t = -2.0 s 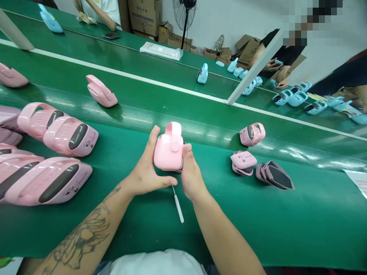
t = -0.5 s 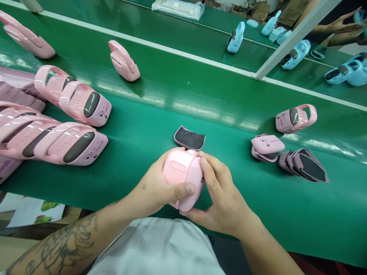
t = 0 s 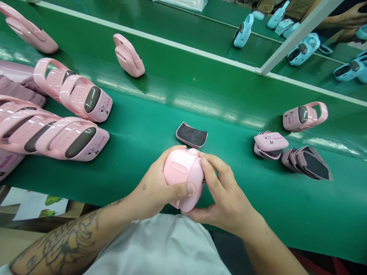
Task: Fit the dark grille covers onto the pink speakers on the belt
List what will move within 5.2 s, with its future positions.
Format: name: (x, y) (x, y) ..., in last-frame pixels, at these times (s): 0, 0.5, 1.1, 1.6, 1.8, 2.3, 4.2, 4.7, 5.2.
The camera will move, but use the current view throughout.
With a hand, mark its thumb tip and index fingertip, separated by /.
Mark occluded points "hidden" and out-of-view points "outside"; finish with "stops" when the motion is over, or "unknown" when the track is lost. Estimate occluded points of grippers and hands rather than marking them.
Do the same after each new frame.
pink speaker with handle: (183, 177) (185, 177) (191, 178) (191, 178) (190, 179) (186, 184) (197, 168) (193, 166) (210, 174)
pink grille cover with dark lining: (194, 186) (195, 184) (201, 183) (200, 185) (200, 185) (196, 194) (199, 185) (190, 184) (204, 200)
left hand: (198, 186)/(187, 150) (200, 182)/(193, 153) (207, 178)/(198, 156) (205, 177)/(199, 159) (205, 180)/(196, 159) (205, 197)/(189, 157) (181, 201)/(190, 141) (147, 134)/(186, 144) (146, 139)/(202, 141)
right hand: (186, 200)/(198, 159) (183, 204)/(201, 157) (182, 214)/(203, 154) (181, 215)/(203, 157) (181, 217)/(202, 159) (180, 219)/(202, 173) (242, 164)/(203, 151) (250, 178)/(209, 146) (284, 257)/(227, 149)

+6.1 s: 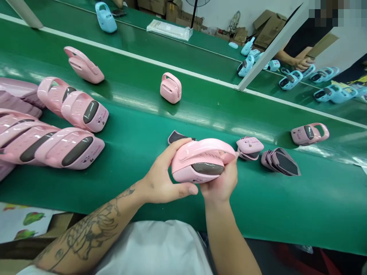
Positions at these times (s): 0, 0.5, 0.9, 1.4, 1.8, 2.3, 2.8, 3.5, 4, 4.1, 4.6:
pink speaker with handle: (201, 162) (189, 195) (177, 211) (165, 219) (161, 219) (164, 224) (167, 226) (175, 222) (250, 179) (253, 180) (259, 170)
pink grille cover with dark lining: (195, 176) (185, 208) (170, 222) (162, 234) (161, 234) (163, 236) (166, 236) (171, 236) (242, 180) (245, 183) (248, 177)
left hand: (198, 193)/(191, 140) (194, 214)/(190, 173) (179, 221)/(185, 191) (172, 244)/(177, 196) (173, 244)/(178, 201) (173, 235)/(169, 200) (168, 240)/(175, 206) (164, 239)/(177, 201) (153, 185)/(157, 186) (160, 194)/(162, 198) (163, 140)/(169, 139)
right hand: (237, 151)/(211, 152) (201, 202)/(203, 176) (181, 228)/(188, 201) (175, 231)/(169, 203) (176, 233)/(172, 203) (170, 238)/(171, 206) (169, 243)/(176, 211) (178, 243)/(182, 206) (245, 168)/(241, 165) (248, 166)/(244, 163) (232, 144)/(232, 141)

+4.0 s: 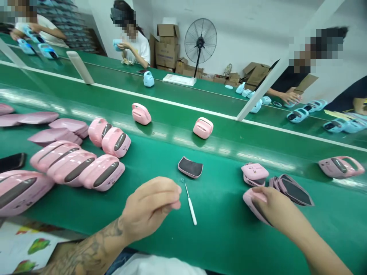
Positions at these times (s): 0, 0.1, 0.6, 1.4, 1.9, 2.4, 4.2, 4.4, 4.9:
pink speaker with handle: (203, 128) (203, 128) (203, 128) (167, 148) (172, 154) (165, 154) (188, 164) (187, 167) (181, 168)
left hand: (176, 202)/(180, 201) (182, 208)/(184, 211) (177, 165)/(182, 165) (179, 163)/(158, 134) (167, 149)/(172, 145) (155, 153)/(165, 143) (193, 188)/(183, 148) (194, 184)/(186, 152) (185, 164)/(184, 152)
right hand: (255, 195)/(251, 192) (258, 192)/(254, 190) (238, 170)/(238, 167) (170, 139)/(178, 145) (200, 164)/(203, 170) (202, 161)/(203, 160) (207, 158)/(189, 154) (206, 159)/(184, 157) (179, 187)/(190, 154)

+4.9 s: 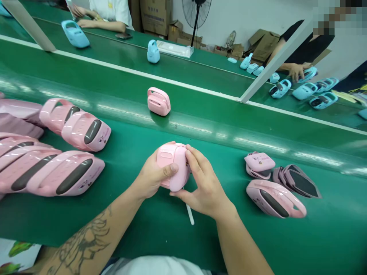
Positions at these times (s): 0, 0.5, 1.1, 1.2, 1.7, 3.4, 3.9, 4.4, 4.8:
pink speaker with handle: (173, 166) (176, 168) (176, 169) (176, 170) (175, 171) (167, 163) (192, 164) (196, 176) (199, 181)
pink grille cover with dark lining: (180, 170) (185, 172) (185, 173) (185, 174) (183, 175) (174, 167) (188, 176) (190, 191) (190, 199)
left hand: (178, 165)/(177, 144) (181, 169)/(177, 146) (183, 173)/(179, 147) (182, 173)/(179, 147) (181, 171)/(182, 151) (163, 176)/(164, 138) (184, 186)/(176, 138) (191, 189)/(187, 151) (193, 196)/(189, 155)
right hand: (172, 190)/(186, 150) (177, 189)/(193, 150) (179, 187)/(187, 153) (180, 187)/(187, 153) (172, 201)/(186, 153) (183, 187)/(199, 148) (214, 170)/(206, 152) (214, 189)/(209, 162) (220, 189)/(210, 167)

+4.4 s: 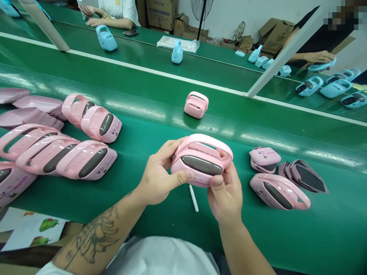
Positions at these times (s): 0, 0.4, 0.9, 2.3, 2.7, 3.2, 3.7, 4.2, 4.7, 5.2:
pink speaker with handle: (201, 162) (203, 168) (210, 170) (200, 155) (187, 154) (211, 153) (249, 112) (252, 120) (278, 125) (278, 125)
pink speaker with handle: (196, 105) (196, 105) (196, 105) (196, 105) (196, 105) (196, 105) (196, 105) (196, 105) (209, 105) (157, 125)
pink grille cover with dark lining: (195, 175) (194, 183) (200, 185) (196, 173) (186, 171) (217, 167) (242, 120) (246, 124) (250, 123) (265, 119)
left hand: (196, 173)/(193, 140) (198, 180)/(194, 143) (202, 185)/(197, 147) (149, 123)/(192, 138) (162, 125)/(184, 129) (207, 172)/(198, 128) (181, 137)/(182, 130) (180, 142)/(183, 142) (185, 146)/(170, 120) (166, 130)/(165, 121)
right hand: (217, 173)/(213, 151) (223, 174)/(214, 156) (230, 180)/(224, 157) (251, 153)/(214, 139) (225, 172)/(209, 139) (236, 154)/(223, 134) (245, 115)/(257, 110) (253, 111)/(260, 108) (203, 101)/(209, 106) (205, 138)/(209, 143)

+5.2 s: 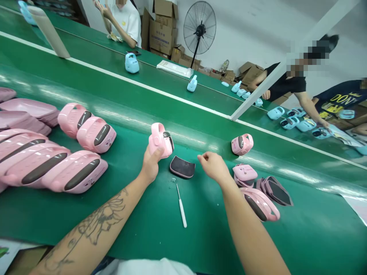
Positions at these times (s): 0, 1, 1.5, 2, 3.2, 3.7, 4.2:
pink speaker with handle: (161, 143) (163, 140) (176, 149) (182, 154) (183, 174) (185, 177) (187, 179)
pink grille cover with dark lining: (182, 167) (187, 162) (190, 158) (188, 161) (189, 178) (192, 183) (193, 185)
left hand: (163, 145)/(162, 137) (149, 142)/(166, 139) (170, 154)/(174, 146) (187, 174)/(175, 137) (190, 171)/(190, 160) (193, 177)/(191, 161) (194, 179)/(191, 164)
right hand: (196, 154)/(199, 159) (199, 153)/(193, 154) (198, 151)/(190, 147) (191, 150)/(187, 151) (183, 199)/(194, 159) (187, 200)/(195, 162) (188, 203)/(196, 163)

